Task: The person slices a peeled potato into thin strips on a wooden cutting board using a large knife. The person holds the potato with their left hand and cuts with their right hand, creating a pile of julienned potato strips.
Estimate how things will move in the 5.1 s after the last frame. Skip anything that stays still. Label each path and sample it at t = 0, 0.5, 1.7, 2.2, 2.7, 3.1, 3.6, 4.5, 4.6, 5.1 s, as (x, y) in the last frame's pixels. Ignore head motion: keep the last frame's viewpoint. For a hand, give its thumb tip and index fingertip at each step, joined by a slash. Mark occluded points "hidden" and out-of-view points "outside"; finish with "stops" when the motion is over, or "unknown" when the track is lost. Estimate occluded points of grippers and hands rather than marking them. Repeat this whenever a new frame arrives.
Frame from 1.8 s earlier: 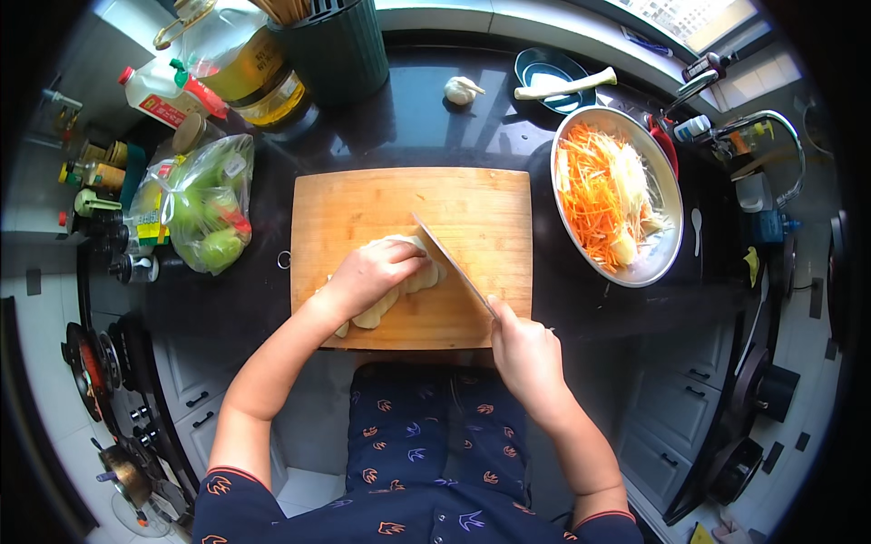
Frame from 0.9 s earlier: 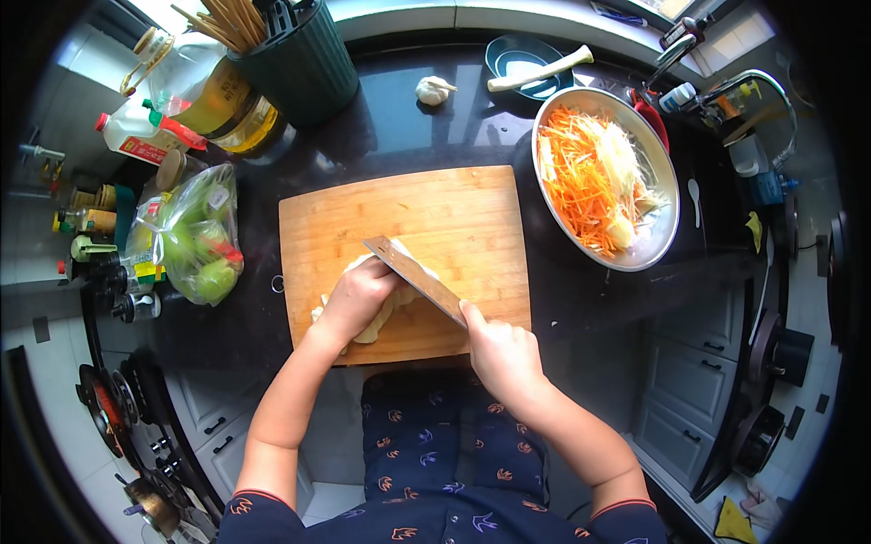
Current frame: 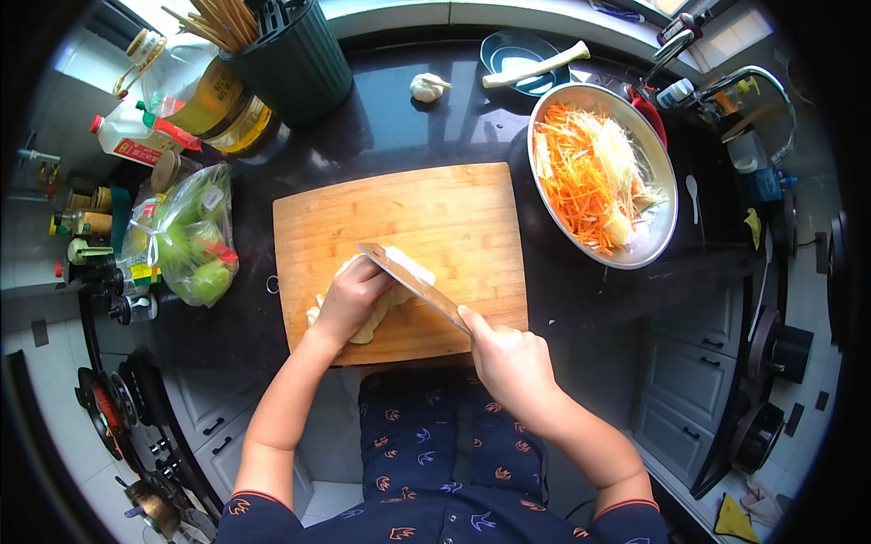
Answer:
large steel kitchen knife: (414, 284) (406, 276) (418, 287) (409, 269) (425, 283) (422, 271) (408, 268) (406, 258) (408, 260) (409, 265)
right hand: (482, 341)/(470, 314) (476, 333)/(464, 302) (490, 345)/(475, 314) (469, 323)/(462, 303) (487, 340)/(478, 315) (477, 322)/(471, 301) (472, 323)/(462, 300) (461, 309)/(456, 292) (464, 313)/(457, 294) (469, 319)/(465, 304)

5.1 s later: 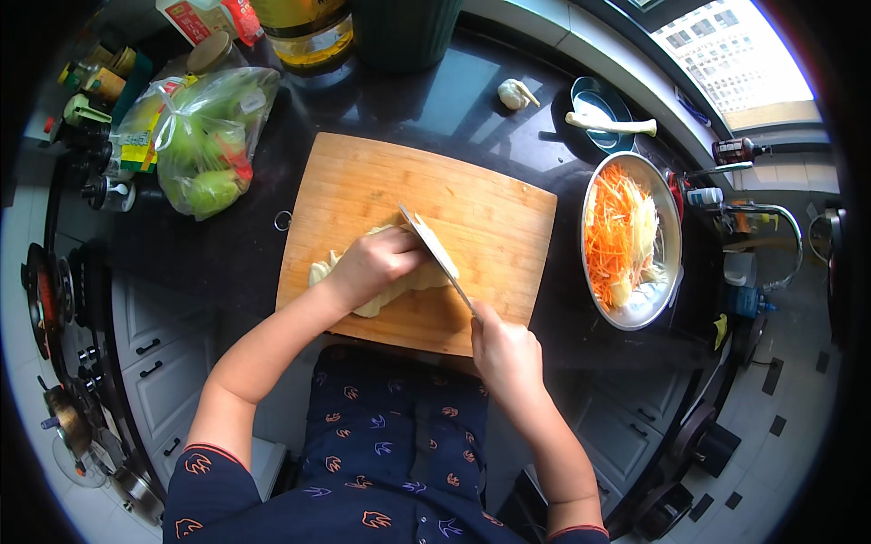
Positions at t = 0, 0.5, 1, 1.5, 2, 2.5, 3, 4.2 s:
large steel kitchen knife: (435, 253) (442, 254) (436, 261) (434, 245) (430, 262) (425, 270) (430, 263) (435, 267)
left hand: (412, 258)/(420, 255) (409, 264)/(416, 261) (409, 263)/(418, 259) (411, 265)/(419, 257) (407, 261)/(417, 259) (397, 267)/(402, 266) (407, 260)/(416, 256) (408, 263)/(417, 259)
right hand: (477, 325)/(476, 309) (478, 325)/(476, 304) (478, 335)/(477, 317) (470, 313)/(470, 298) (479, 336)/(478, 312) (475, 343)/(474, 311) (479, 337)/(476, 310) (484, 344)/(482, 319)

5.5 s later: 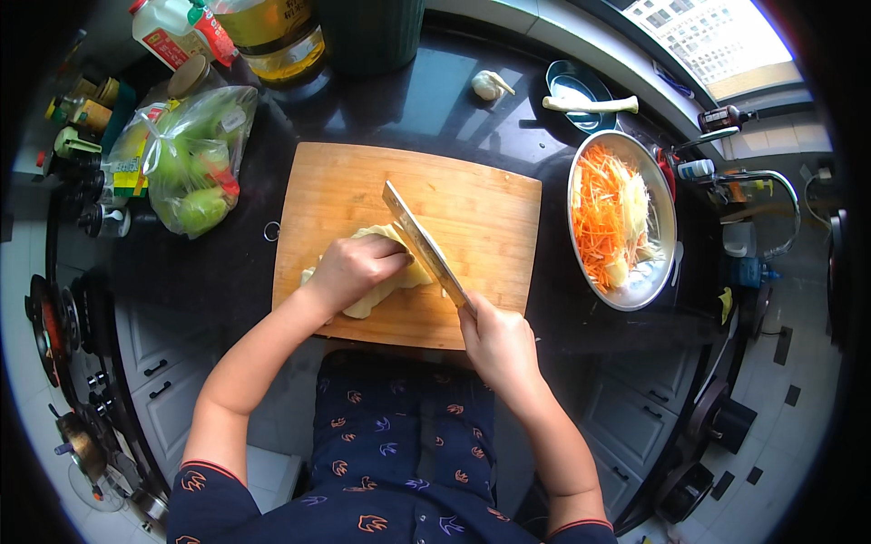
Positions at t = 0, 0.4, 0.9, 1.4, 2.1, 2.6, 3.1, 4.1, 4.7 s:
large steel kitchen knife: (425, 245) (413, 247) (415, 253) (409, 238) (410, 239) (400, 239) (405, 249) (411, 252) (419, 243)
right hand: (464, 312)/(462, 297) (458, 312)/(456, 298) (461, 320)/(462, 310) (450, 301)/(449, 286) (449, 301)/(450, 288) (445, 303)/(444, 291) (453, 317)/(450, 299) (451, 319)/(455, 309) (450, 311)/(451, 293)

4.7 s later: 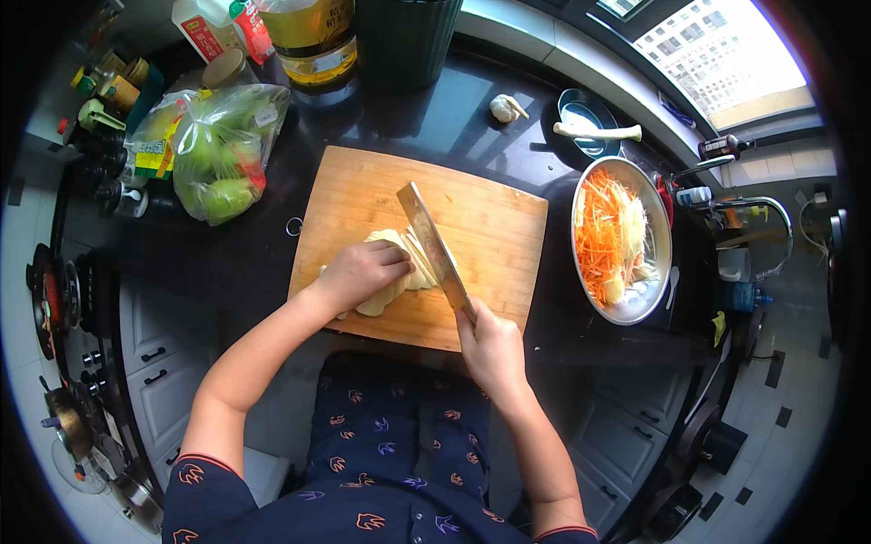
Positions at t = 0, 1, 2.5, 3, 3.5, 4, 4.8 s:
large steel kitchen knife: (434, 249) (435, 262) (422, 254) (427, 256) (415, 246) (419, 261) (409, 254)
left hand: (397, 272)/(406, 268) (402, 274)/(414, 267) (399, 271)/(409, 266) (397, 274)/(411, 266) (399, 277)/(414, 270) (388, 271)/(401, 265) (379, 264)/(395, 256)
right hand: (459, 314)/(461, 297) (468, 324)/(471, 321) (455, 316)/(457, 307) (459, 320)/(460, 305) (447, 307)/(450, 296) (451, 325)/(452, 309) (450, 318)/(446, 304)

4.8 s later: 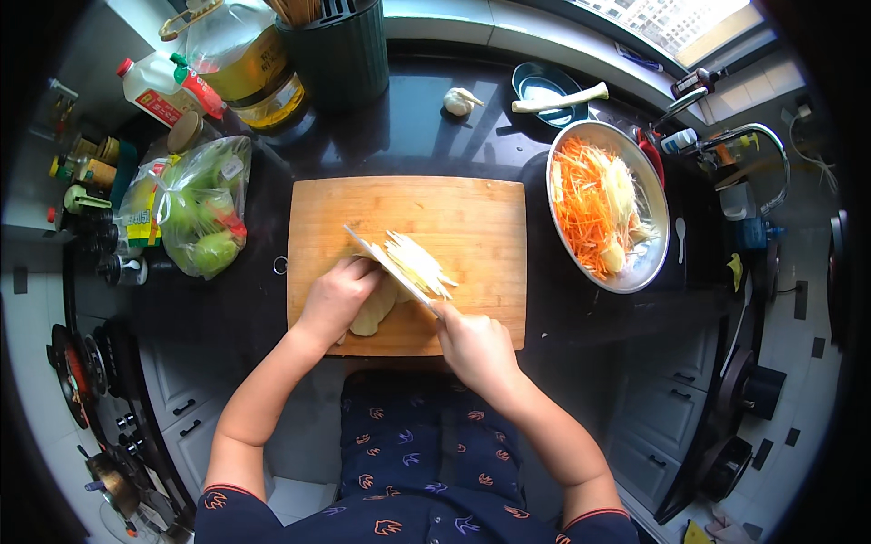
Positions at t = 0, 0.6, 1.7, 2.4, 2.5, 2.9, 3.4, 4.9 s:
large steel kitchen knife: (392, 268) (388, 271) (392, 280) (386, 278) (386, 278) (381, 265) (382, 277) (372, 269)
right hand: (444, 323)/(439, 310) (443, 327)/(437, 313) (447, 338)/(442, 323) (444, 334)/(439, 320) (445, 336)/(440, 323) (434, 320)/(431, 309) (437, 325)/(434, 316) (423, 317)/(423, 310)

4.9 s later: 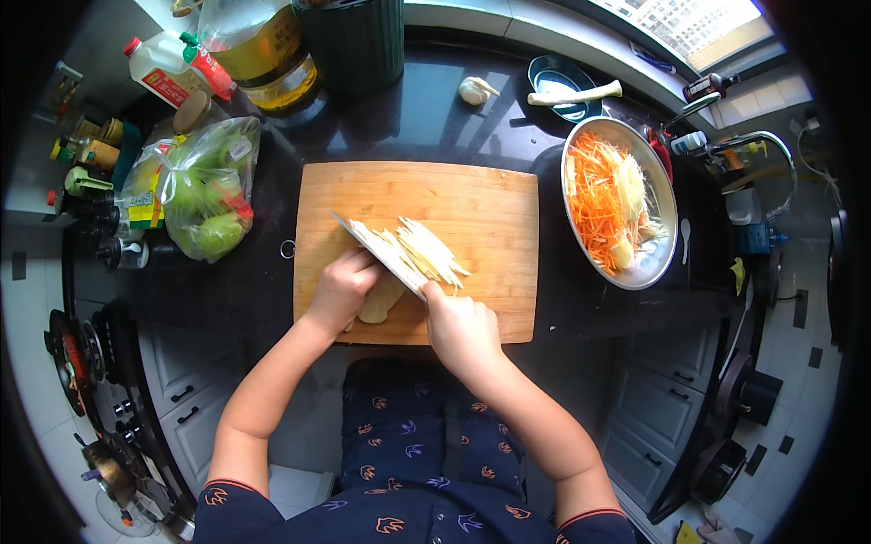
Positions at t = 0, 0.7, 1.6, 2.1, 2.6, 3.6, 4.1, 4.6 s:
large steel kitchen knife: (382, 254) (386, 254) (397, 259) (392, 262) (396, 269) (388, 255) (399, 263) (404, 270)
right hand: (433, 305)/(433, 297) (437, 307)/(435, 298) (450, 322)/(447, 310) (440, 313)/(439, 304) (455, 328)/(451, 317) (437, 309)/(439, 302) (452, 321)/(448, 311) (455, 328)/(454, 319)

